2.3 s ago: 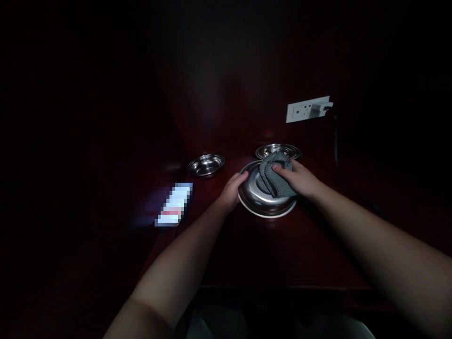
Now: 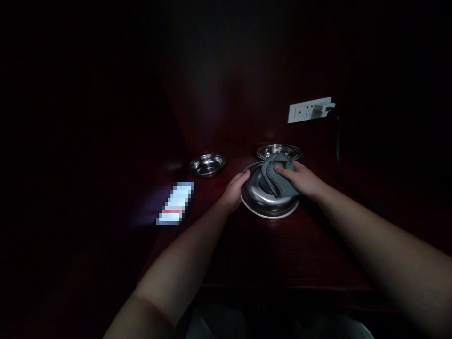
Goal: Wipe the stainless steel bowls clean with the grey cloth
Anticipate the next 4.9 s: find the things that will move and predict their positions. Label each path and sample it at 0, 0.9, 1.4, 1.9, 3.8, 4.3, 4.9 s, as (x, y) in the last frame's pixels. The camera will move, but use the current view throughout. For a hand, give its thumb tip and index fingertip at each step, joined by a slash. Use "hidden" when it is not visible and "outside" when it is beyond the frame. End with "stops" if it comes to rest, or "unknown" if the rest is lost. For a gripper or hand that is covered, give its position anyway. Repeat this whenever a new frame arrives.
right hand: (275, 167)/(274, 165) (275, 167)/(279, 160) (275, 168)/(283, 160) (275, 168)/(281, 161) (274, 170)/(277, 166) (274, 171)/(278, 165) unknown

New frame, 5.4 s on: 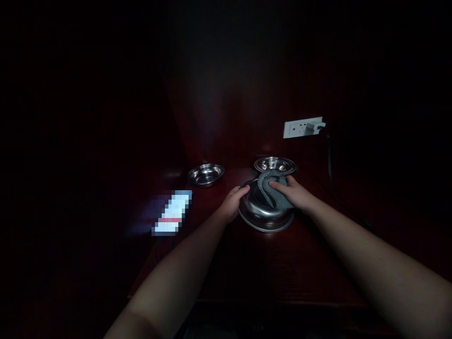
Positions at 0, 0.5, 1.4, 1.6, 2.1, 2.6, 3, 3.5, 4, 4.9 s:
large stainless steel bowl: (266, 204) (267, 205) (267, 193) stops
left hand: (251, 187)/(255, 189) (250, 186)/(254, 186) (253, 188)/(250, 181) stops
right hand: (271, 184)/(274, 177) (271, 183)/(275, 178) (276, 175)/(284, 173) (275, 175)/(285, 174) (276, 176)/(283, 172) stops

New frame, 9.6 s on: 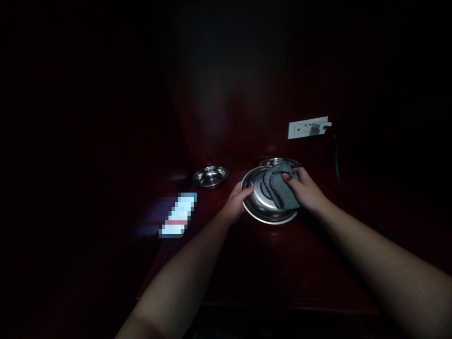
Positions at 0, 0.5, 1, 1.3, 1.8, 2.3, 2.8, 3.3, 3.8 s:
left hand: (255, 188)/(254, 181) (251, 188)/(253, 185) (259, 190)/(255, 182) (254, 187)/(253, 181) (256, 188)/(255, 182) (256, 188)/(254, 183) (255, 188)/(254, 181) (252, 185)/(253, 182) (245, 178)/(255, 178)
right hand: (283, 174)/(286, 174) (285, 172)/(290, 172) (286, 172)/(288, 172) (284, 173)/(285, 172) (286, 173)/(295, 173) (288, 171)/(295, 175) (283, 176)/(291, 174) (281, 177)/(288, 173) (276, 182)/(284, 174)

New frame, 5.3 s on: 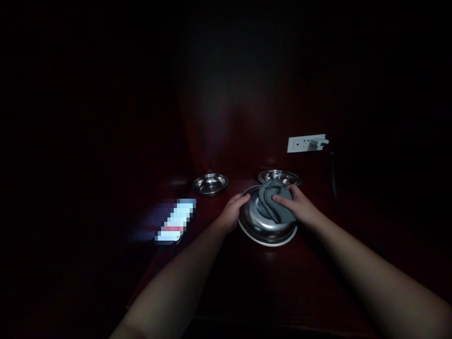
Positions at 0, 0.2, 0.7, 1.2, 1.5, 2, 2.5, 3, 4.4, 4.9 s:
large stainless steel bowl: (268, 215) (269, 219) (269, 221) (270, 221) (270, 221) (269, 221) (271, 205) stops
grey cloth: (277, 202) (277, 204) (276, 204) (277, 205) (276, 205) (276, 205) (284, 192) (282, 193) stops
left hand: (251, 196)/(254, 196) (250, 197)/(254, 199) (253, 198)/(257, 200) (254, 199)/(257, 201) (254, 199)/(257, 200) (252, 198)/(256, 198) (240, 189)/(254, 189) (258, 204)/(254, 192) (259, 204)/(254, 193) (255, 200)/(253, 193)
right hand: (274, 197)/(279, 191) (272, 199)/(277, 193) (271, 200)/(275, 192) (272, 200)/(274, 191) (271, 200)/(274, 192) (271, 200)/(274, 191) (280, 188)/(288, 185) (279, 189)/(289, 186) (279, 189)/(284, 184) (277, 190)/(281, 184)

